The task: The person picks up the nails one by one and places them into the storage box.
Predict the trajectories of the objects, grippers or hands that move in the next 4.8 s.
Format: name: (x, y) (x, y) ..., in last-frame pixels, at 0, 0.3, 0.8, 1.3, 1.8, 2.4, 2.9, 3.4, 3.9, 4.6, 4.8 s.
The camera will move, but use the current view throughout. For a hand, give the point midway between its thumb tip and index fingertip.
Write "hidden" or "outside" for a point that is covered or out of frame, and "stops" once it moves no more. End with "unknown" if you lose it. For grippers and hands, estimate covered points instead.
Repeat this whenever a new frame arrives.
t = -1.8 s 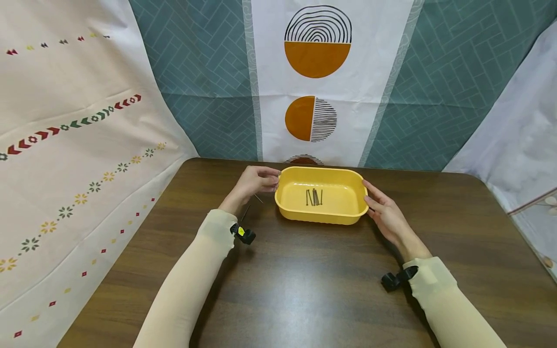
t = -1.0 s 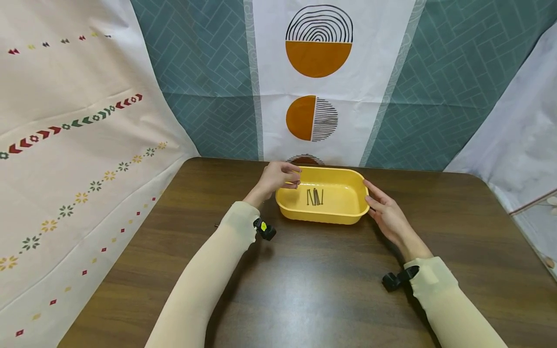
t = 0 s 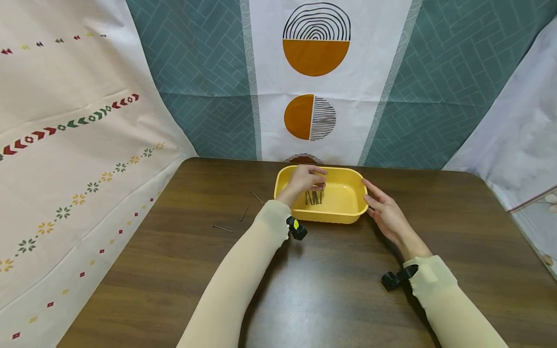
dark metal nail: (325, 181) (328, 185) (326, 192) (325, 193) stops
left hand: (324, 177) (328, 181) (327, 186) (326, 185) (324, 187) (325, 187) (320, 166) (293, 160) (268, 161) (240, 173) (236, 175)

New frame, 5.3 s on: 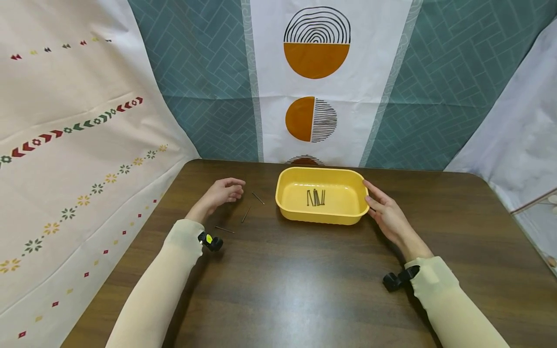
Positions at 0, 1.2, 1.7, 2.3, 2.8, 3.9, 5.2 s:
dark metal nail: (245, 216) (247, 212) (249, 207) (264, 192) (275, 186) (300, 177) (327, 179)
left hand: (239, 186) (248, 208) (246, 204) (263, 186) (274, 182) (298, 172) (326, 174)

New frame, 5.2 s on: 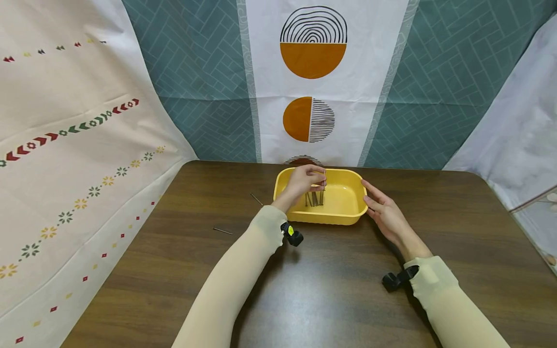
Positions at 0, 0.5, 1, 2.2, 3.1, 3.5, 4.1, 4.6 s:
dark metal nail: (325, 180) (327, 185) (325, 194) (323, 197) stops
left hand: (324, 174) (326, 179) (325, 187) (324, 189) (324, 180) (320, 169) (295, 161) (269, 165)

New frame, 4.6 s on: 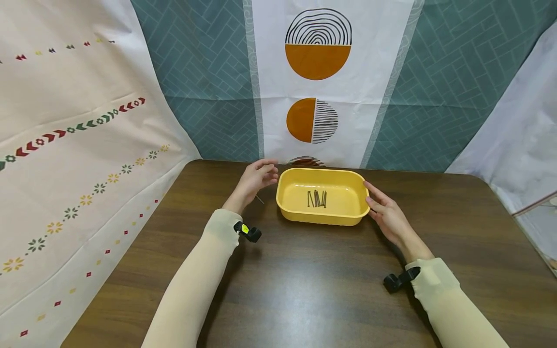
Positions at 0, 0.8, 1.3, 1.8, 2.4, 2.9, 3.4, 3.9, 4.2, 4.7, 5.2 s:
dark metal nail: (260, 200) (260, 200) (260, 200) (260, 200) (260, 198) (263, 194) (265, 188) (270, 183) (278, 182) (285, 180) (302, 179)
left hand: (272, 165) (245, 182) (248, 189) (251, 189) (259, 191) (260, 191) (262, 186) (269, 178) (276, 177) (284, 175) (302, 176)

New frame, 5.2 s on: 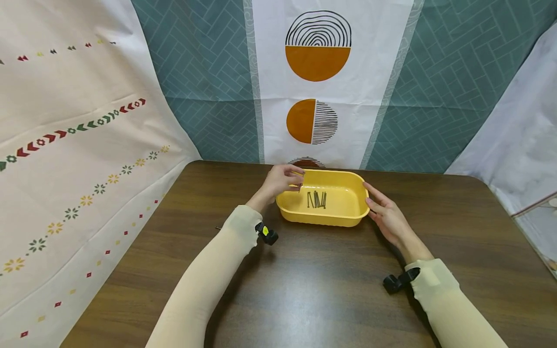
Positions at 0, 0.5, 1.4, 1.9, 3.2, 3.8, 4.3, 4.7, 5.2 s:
dark metal nail: (302, 180) (315, 181) (329, 193) (327, 200) (325, 201) (325, 201) hidden hidden hidden
left hand: (301, 176) (315, 177) (331, 186) (329, 190) (329, 180) (303, 162) (266, 167) (240, 173) (227, 182)

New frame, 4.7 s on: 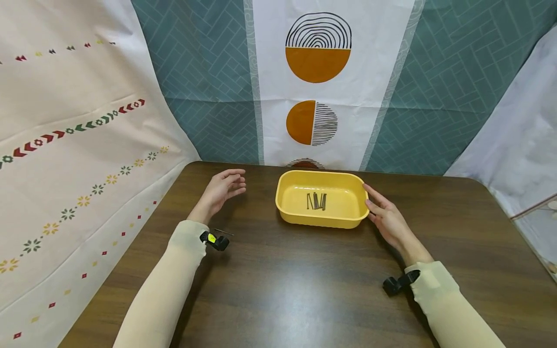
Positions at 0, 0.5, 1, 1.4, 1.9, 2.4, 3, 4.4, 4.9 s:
dark metal nail: (224, 231) (224, 231) (224, 231) (224, 231) (224, 231) (224, 232) (227, 227) (256, 178) (281, 175)
left hand: (239, 174) (226, 183) (226, 200) (224, 212) (224, 227) (221, 230) (223, 229) (254, 182) (279, 178)

